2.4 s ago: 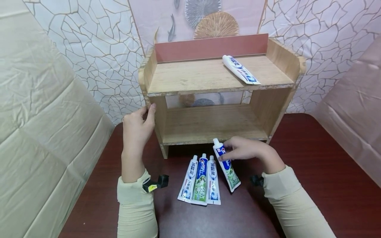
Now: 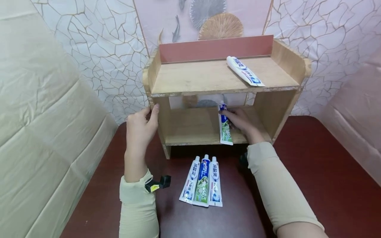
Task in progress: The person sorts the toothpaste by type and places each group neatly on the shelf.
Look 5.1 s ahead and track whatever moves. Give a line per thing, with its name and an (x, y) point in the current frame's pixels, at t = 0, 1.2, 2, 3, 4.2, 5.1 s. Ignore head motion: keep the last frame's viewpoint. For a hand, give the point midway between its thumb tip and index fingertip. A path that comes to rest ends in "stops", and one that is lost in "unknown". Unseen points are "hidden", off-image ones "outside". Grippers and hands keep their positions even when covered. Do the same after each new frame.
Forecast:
right hand: (224, 115) (227, 117) (232, 116) stops

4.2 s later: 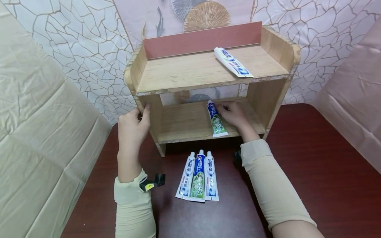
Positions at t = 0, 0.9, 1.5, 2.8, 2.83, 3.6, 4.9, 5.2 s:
right hand: (224, 110) (225, 113) (225, 113) (225, 120) (224, 121) (212, 176) (213, 168) (212, 169)

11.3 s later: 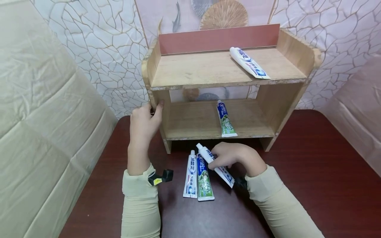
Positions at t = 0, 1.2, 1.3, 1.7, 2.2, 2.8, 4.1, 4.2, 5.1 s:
white toothpaste tube: (215, 165) (221, 112) (222, 101) (214, 66) (214, 67) (216, 67) stops
right hand: (216, 165) (222, 114) (221, 104) (214, 68) (213, 68) (215, 62) (203, 170) (203, 170) (207, 176)

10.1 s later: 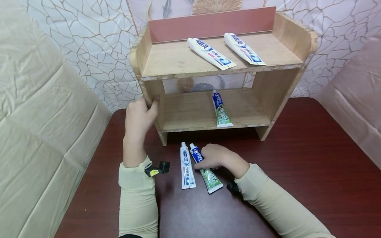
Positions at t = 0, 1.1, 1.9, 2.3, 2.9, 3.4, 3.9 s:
blue and green toothpaste tube: (204, 169) (204, 167) (204, 167) (205, 167) (205, 165) (206, 158) (199, 135)
right hand: (204, 167) (205, 166) (205, 166) (205, 166) (205, 163) (207, 156) (201, 134)

